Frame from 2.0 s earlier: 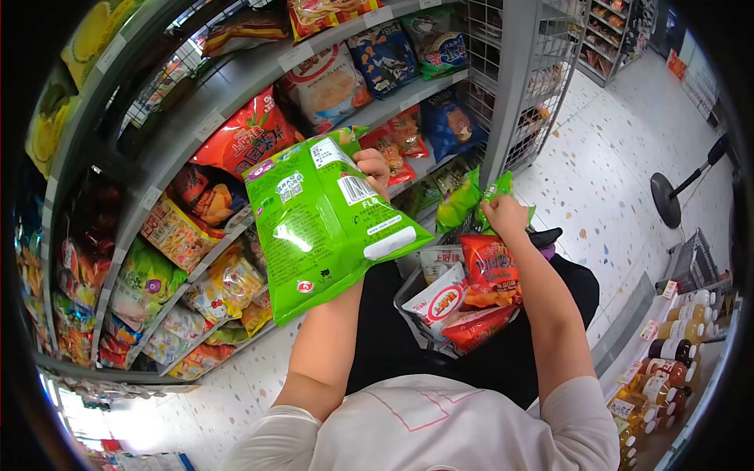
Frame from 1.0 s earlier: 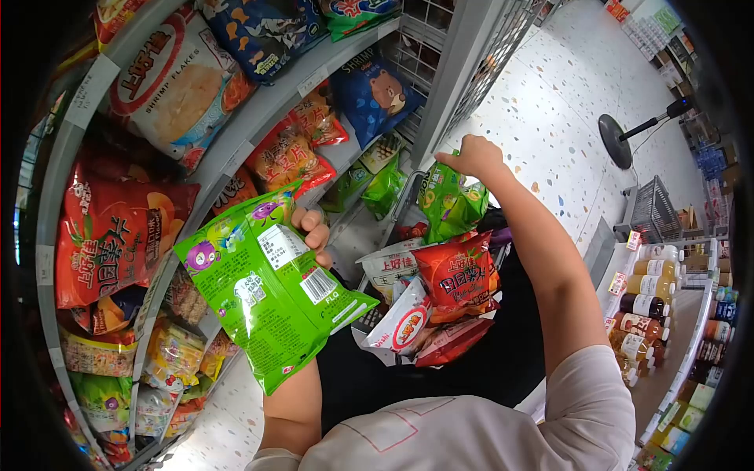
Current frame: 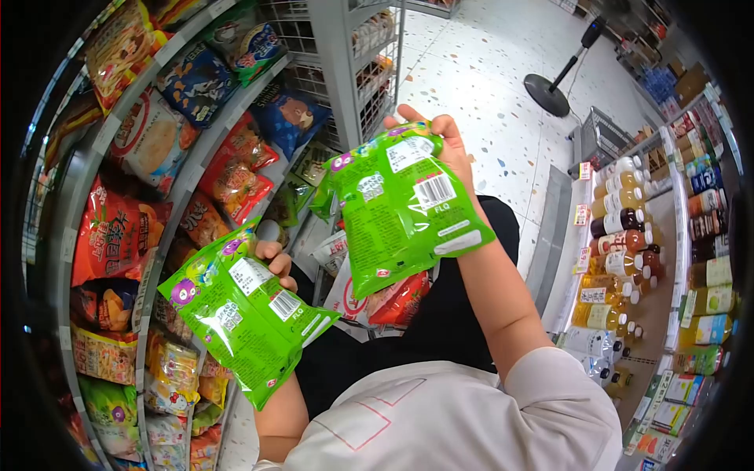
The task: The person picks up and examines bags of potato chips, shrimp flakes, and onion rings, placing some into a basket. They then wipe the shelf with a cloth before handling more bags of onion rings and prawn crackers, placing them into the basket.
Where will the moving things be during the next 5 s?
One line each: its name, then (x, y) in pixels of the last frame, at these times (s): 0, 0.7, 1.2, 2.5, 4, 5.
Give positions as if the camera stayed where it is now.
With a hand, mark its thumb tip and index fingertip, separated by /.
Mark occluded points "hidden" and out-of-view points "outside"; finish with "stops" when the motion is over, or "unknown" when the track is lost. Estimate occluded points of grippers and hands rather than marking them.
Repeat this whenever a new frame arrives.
green onion rings bag: (244, 312) (255, 317) (227, 284) (234, 279) (218, 249) (206, 266)
green onion rings bag: (401, 206) (414, 213) (378, 277) stops
green onion rings bag: (353, 204) (353, 204) (353, 204) (337, 133) (352, 196) (360, 195)
green onion rings bag: (323, 200) (323, 200) (323, 200) (323, 200) (323, 200) (293, 204)
left hand: (233, 266)/(261, 252) (240, 271)/(271, 252) (219, 246)/(239, 235) (226, 242)/(241, 230) (213, 218)/(230, 206) (197, 232)/(206, 218)
right hand: (420, 133)/(435, 133) (425, 140)/(438, 141) (398, 224)/(386, 230) (392, 91)/(385, 95) (353, 168)/(351, 165) (297, 187)/(294, 182)

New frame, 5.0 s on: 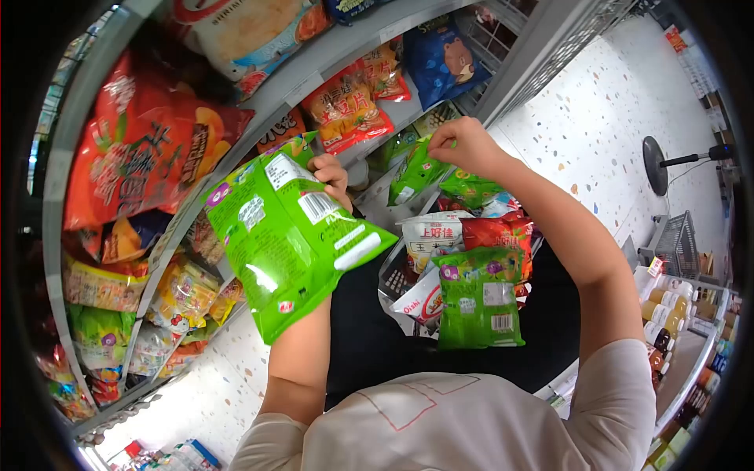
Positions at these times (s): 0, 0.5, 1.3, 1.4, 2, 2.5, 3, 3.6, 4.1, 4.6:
green onion rings bag: (289, 233) (304, 348) (349, 411) (329, 383) (372, 345) (345, 349) (106, 433) (37, 197) (31, 208) (29, 209)
green onion rings bag: (417, 171) (554, 204) (498, 363) (459, 386) (478, 356) (457, 368) (330, 381) (308, 364) (333, 325) (341, 316)
left hand: (287, 177)/(308, 161) (288, 280)/(322, 266) (324, 357)/(376, 309) (301, 329)/(353, 278) (378, 257)/(404, 234) (348, 305)/(374, 277) unknown
right hand: (436, 158)/(432, 148) (637, 199)/(622, 196) (522, 417)/(530, 401) (518, 430)/(530, 378) (522, 370)/(497, 321) (452, 400)/(491, 337) (374, 414)/(347, 393) (334, 383)/(341, 338) (356, 335)/(373, 285) (361, 316)/(368, 289)

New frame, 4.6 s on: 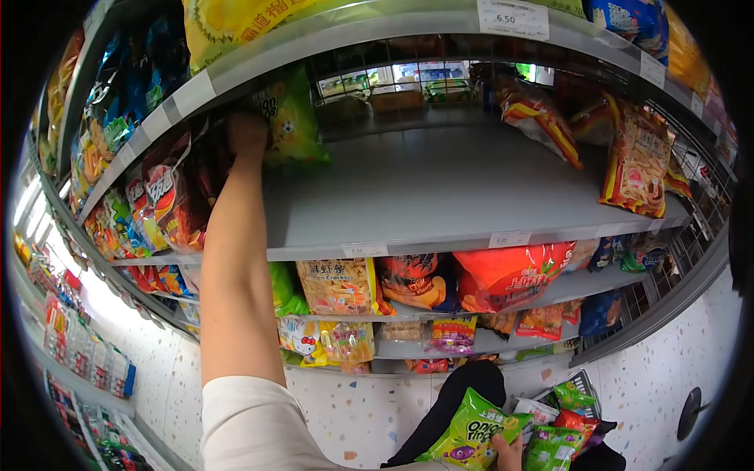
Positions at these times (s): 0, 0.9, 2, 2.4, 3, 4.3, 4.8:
green onion rings bag: (289, 120) (307, 130) hidden hidden hidden hidden hidden
green onion rings bag: (551, 451) (551, 451) (551, 451) (551, 451) (535, 463) (538, 355) (443, 297)
green onion rings bag: (475, 433) (508, 349) (295, 142) (289, 115) (304, 139) (291, 143) (291, 143)
left hand: (253, 110)/(250, 104) (326, 164)/(322, 148) (296, 161)/(259, 109) (293, 121)/(260, 96) (269, 170)/(250, 131) (450, 382)/(447, 392) (298, 322)/(321, 338)
right hand: (494, 438)/(501, 425) (554, 363)/(565, 301) (554, 392)/(545, 360) (620, 391)/(617, 382) (571, 444)/(579, 439) (611, 345)/(594, 352) (527, 403)/(555, 277)

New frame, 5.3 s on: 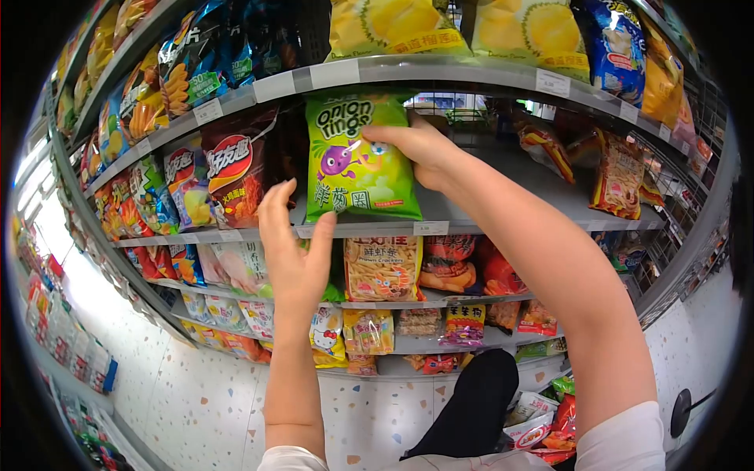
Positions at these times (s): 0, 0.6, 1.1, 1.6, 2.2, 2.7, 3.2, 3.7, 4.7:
green onion rings bag: (359, 157) (357, 143) (357, 147) (342, 153) stops
green onion rings bag: (563, 385) (563, 385) (563, 385) (578, 375) (616, 342) (583, 308) (539, 317) (509, 330) (412, 270)
left hand: (325, 216)/(288, 185) (374, 186)/(352, 132) (340, 167)/(334, 120) (295, 166)/(318, 131) (581, 346)/(579, 342) (560, 332)/(566, 334) (517, 339)/(519, 339) (457, 314)/(453, 311) (344, 349)/(339, 346)
right hand: (362, 132)/(367, 120) (402, 140)/(417, 104) (622, 362)/(619, 363) (597, 376)/(596, 374) (657, 330)/(654, 333) (652, 338)/(629, 324) (542, 399)/(520, 397) (559, 401)/(553, 396) (459, 400)/(455, 306)

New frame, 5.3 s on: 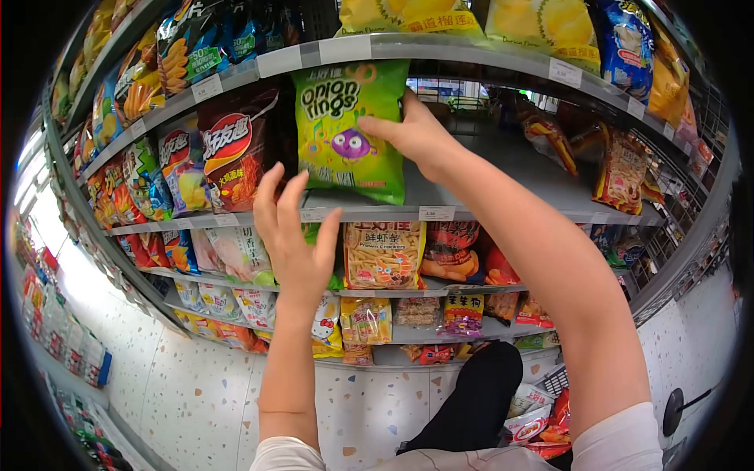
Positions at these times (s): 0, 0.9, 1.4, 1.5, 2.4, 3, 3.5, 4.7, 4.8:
green onion rings bag: (351, 130) (340, 142) stops
red and yellow prawn crackers bag: (622, 171) (622, 171) (622, 171) (622, 171) (622, 171) (620, 170) (639, 220) (560, 280) (543, 286)
left hand: (331, 213)/(304, 178) (339, 201)/(323, 160) (501, 370)/(511, 352) (512, 371)/(523, 353) (597, 322)/(602, 316) (604, 153)/(597, 158) (617, 182)/(614, 196) (567, 274)/(574, 274) (548, 274)/(556, 277)
right hand: (360, 124)/(375, 94) (388, 92)/(383, 102) (585, 369)/(595, 384) (582, 387)/(591, 400) (519, 435)/(529, 446) (527, 433)/(533, 444) (522, 436)/(528, 445) (576, 393)/(582, 400) (611, 339)/(619, 343)

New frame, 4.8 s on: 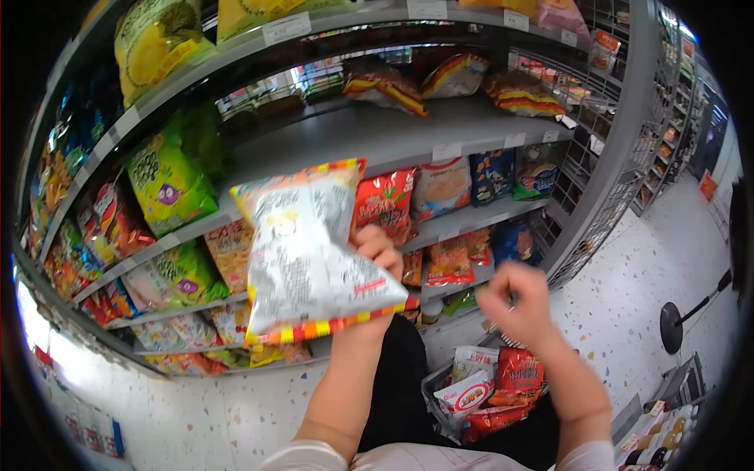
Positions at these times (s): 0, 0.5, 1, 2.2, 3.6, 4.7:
red and yellow prawn crackers bag: (316, 253) (251, 257) (243, 269) (321, 332) (274, 103) (292, 106)
red and yellow prawn crackers bag: (384, 87) (372, 84) (391, 88) (530, 237) (476, 396) (475, 329)
left hand: (337, 238)/(348, 238) (263, 262)/(284, 249) (259, 274)/(282, 258) (334, 310)/(353, 309) (241, 108)/(244, 109) (286, 100)/(285, 89)
right hand: (477, 295)/(497, 298) (382, 88)/(392, 78) (420, 51)/(423, 54) (570, 265)/(555, 257) (509, 384)/(491, 374) (516, 328)/(495, 320)

